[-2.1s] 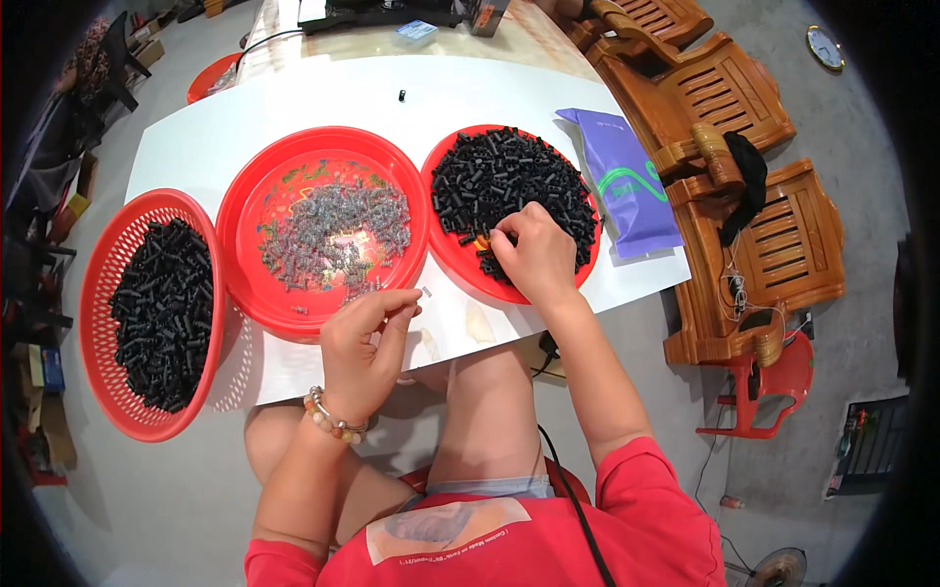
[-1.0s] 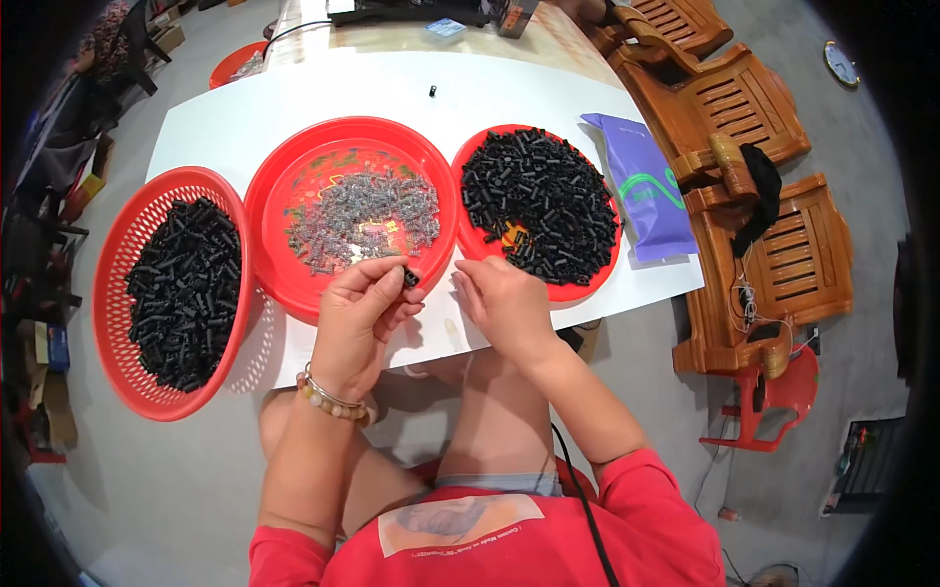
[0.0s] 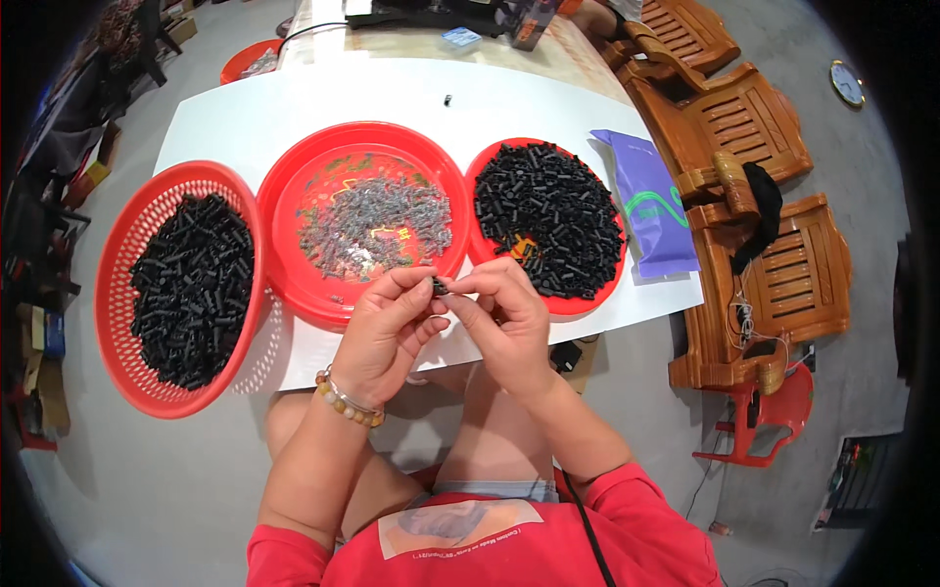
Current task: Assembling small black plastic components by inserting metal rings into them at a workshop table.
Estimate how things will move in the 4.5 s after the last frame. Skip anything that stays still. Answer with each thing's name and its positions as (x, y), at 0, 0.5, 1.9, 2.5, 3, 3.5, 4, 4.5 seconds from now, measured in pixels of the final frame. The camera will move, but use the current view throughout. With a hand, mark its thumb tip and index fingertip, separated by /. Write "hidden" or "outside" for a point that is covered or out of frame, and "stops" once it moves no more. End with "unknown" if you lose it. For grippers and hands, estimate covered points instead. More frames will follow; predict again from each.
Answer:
small black plastic piece: (438, 286) (409, 279) (435, 288) (436, 295) (441, 308) (445, 339) hidden hidden
small black plastic piece: hidden hidden (447, 303) (443, 310) (446, 325) (448, 349) hidden hidden
left hand: (416, 284)/(427, 271) (395, 277)/(406, 255) (416, 283)/(426, 270) (422, 289)/(432, 275) (432, 308)/(431, 268) (440, 337)/(428, 268) (245, 272)/(238, 264) (246, 276)/(239, 256)
right hand: (450, 300)/(453, 286) (537, 244)/(535, 238) (453, 311)/(464, 300) (452, 319)/(458, 306) (450, 333)/(451, 283) (451, 361)/(437, 315) (575, 236)/(573, 221) (530, 261)/(533, 256)

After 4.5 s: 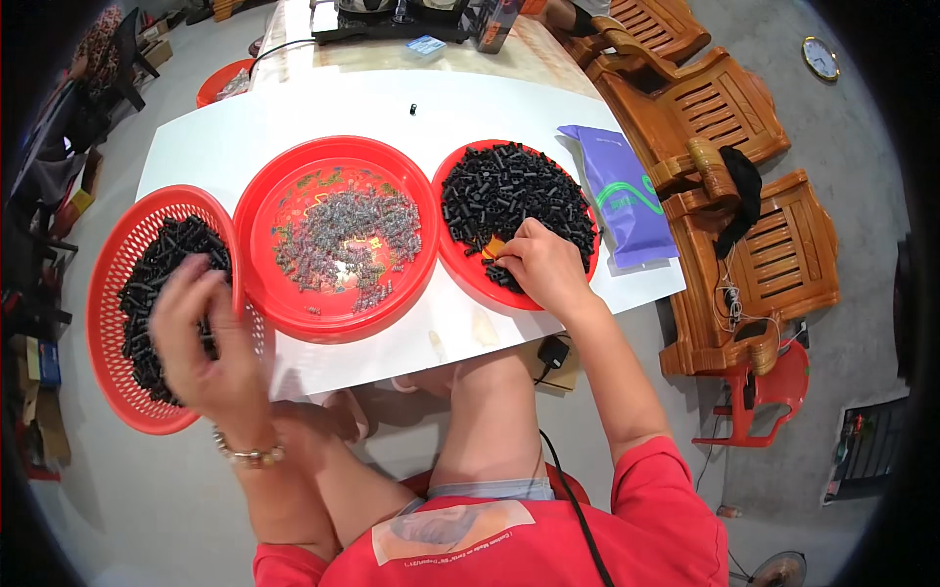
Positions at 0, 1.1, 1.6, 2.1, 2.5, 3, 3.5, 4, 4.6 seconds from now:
small black plastic piece: hidden (473, 332) (463, 321) (440, 308) (397, 302) (350, 294) (359, 310) hidden hidden
small metal spring: hidden hidden hidden hidden (389, 250) (385, 272) stops
left hand: (226, 291)/(217, 272) (468, 341)/(466, 325) (464, 330)/(465, 316) (445, 317)/(443, 307) (343, 275)/(358, 256) (377, 277)/(377, 276) (383, 285)/(385, 281) (375, 277)/(378, 283) (374, 273)/(381, 290)
right hand: (505, 261)/(508, 255) (414, 280)/(410, 281) (355, 285)/(356, 274) (363, 263)/(369, 258) (397, 253)/(395, 252) (391, 280)/(391, 283) (395, 277)/(385, 280) (397, 288)/(398, 282) (403, 283)/(398, 272)

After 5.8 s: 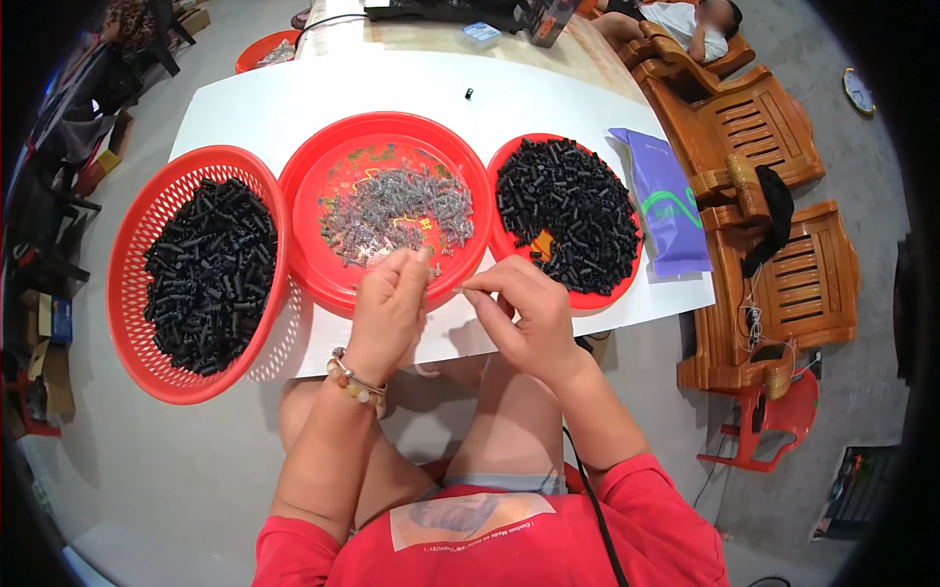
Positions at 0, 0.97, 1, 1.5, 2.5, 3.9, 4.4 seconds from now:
small black plastic piece: hidden hidden hidden (429, 287) (463, 280) (456, 268) (459, 274)
left hand: (423, 249)/(426, 282) (458, 267)/(458, 298) (458, 267)/(459, 297) (387, 235)/(438, 229) (449, 272)/(458, 258) (434, 265)/(444, 254) (438, 264)/(448, 253)
right hand: (476, 295)/(476, 289) (477, 295)/(478, 278) (477, 296)/(479, 280) (476, 301)/(480, 289) (483, 293)/(486, 274) (480, 304)/(479, 286) (474, 306)/(473, 287)

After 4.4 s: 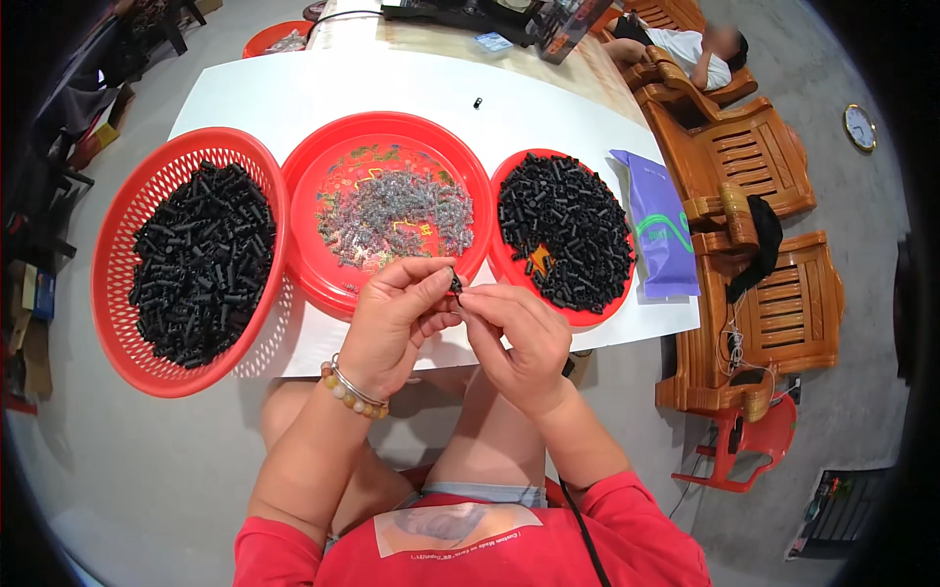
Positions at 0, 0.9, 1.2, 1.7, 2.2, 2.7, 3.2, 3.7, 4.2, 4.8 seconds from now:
small black plastic piece: (455, 283) (456, 295) (459, 301) (463, 336) hidden hidden hidden hidden hidden hidden
small black plastic piece: hidden (459, 309) (460, 317) (466, 345) hidden hidden hidden hidden hidden hidden
small black plastic piece: hidden hidden hidden hidden hidden hidden (491, 301) (438, 283) (457, 292) (468, 303)
left hand: (436, 271)/(446, 261) (444, 282)/(452, 266) (453, 294)/(455, 265) (459, 330)/(454, 277) (363, 287)/(359, 264) (241, 233)/(233, 207) (469, 308)/(475, 289) (425, 273)/(436, 267) (444, 276)/(445, 277) (455, 292)/(457, 292)
right hand: (469, 316)/(470, 298) (461, 318)/(477, 295) (454, 334)/(465, 283) (453, 356)/(459, 311) (570, 275)/(570, 245) (536, 264)/(540, 257) (498, 294)/(495, 291) (466, 307)/(467, 292) (476, 314)/(478, 304) (482, 308)/(503, 283)

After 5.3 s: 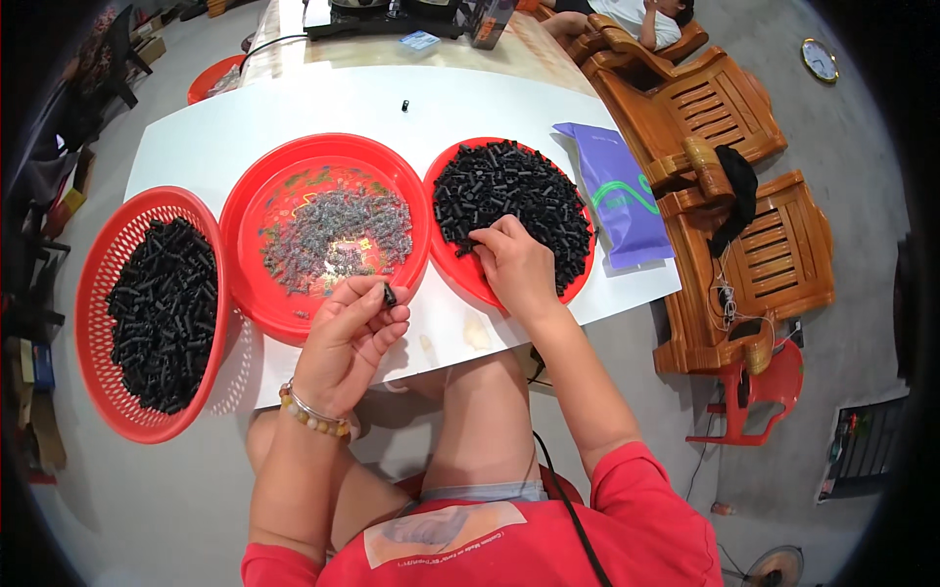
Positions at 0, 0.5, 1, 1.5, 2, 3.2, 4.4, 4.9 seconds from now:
small black plastic piece: (389, 295) (389, 293) (390, 293) (390, 293) (392, 289) (392, 296) (409, 345) (403, 335)
small black plastic piece: hidden hidden hidden hidden (422, 306) (400, 313) (410, 358) (404, 351)
left hand: (371, 289)/(380, 282) (371, 286)/(379, 281) (372, 286)/(380, 282) (371, 287)/(379, 282) (374, 286)/(382, 276) (385, 298)/(385, 286) (400, 341)/(398, 278) (389, 332)/(391, 277)
right hand: (485, 246)/(479, 238) (487, 248)/(486, 240) (485, 247)/(488, 240) (484, 254)/(486, 245) (436, 313)/(439, 299) (406, 323)/(414, 313) (399, 370)/(394, 322) (419, 363)/(415, 306)

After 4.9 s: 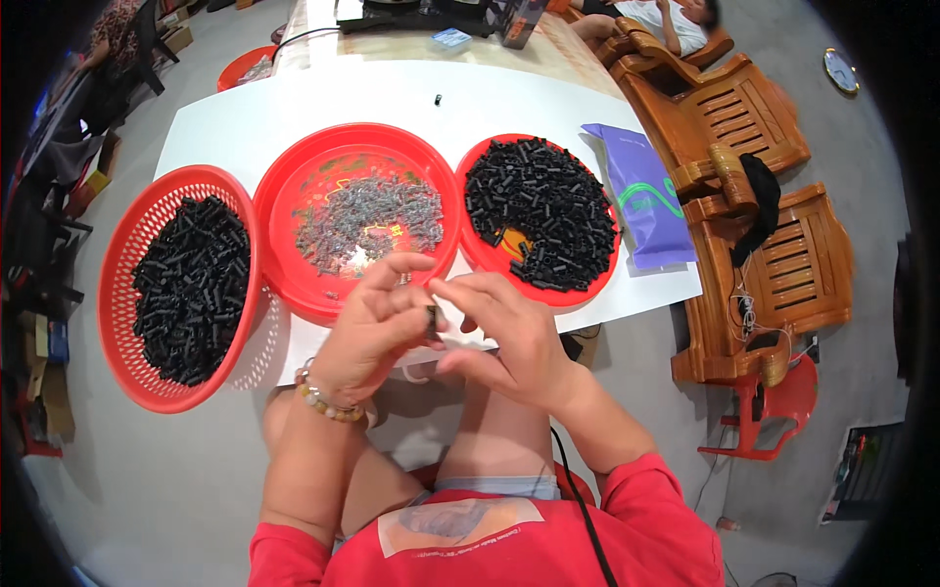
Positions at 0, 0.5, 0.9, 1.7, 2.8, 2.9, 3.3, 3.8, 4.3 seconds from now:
small black plastic piece: hidden hidden hidden hidden (489, 359) (488, 359) (490, 361) (487, 351) (411, 282)
small metal spring: hidden hidden hidden hidden hidden hidden hidden (417, 251) (456, 243)
left hand: (419, 312)/(422, 260) (176, 269)/(169, 254) (433, 303)/(438, 294) (498, 382)/(505, 383) (493, 374)/(491, 363) (492, 374)/(491, 363) (493, 380)/(490, 365) (491, 366)/(491, 354) (399, 277)/(406, 264)
right hand: (445, 344)/(445, 287) (536, 243)/(535, 238) (524, 246)/(530, 244) (471, 273)/(457, 252) (421, 260)/(420, 243) (422, 256)/(419, 236) (408, 263)/(408, 254) (421, 245)/(422, 238) (457, 256)/(459, 244)

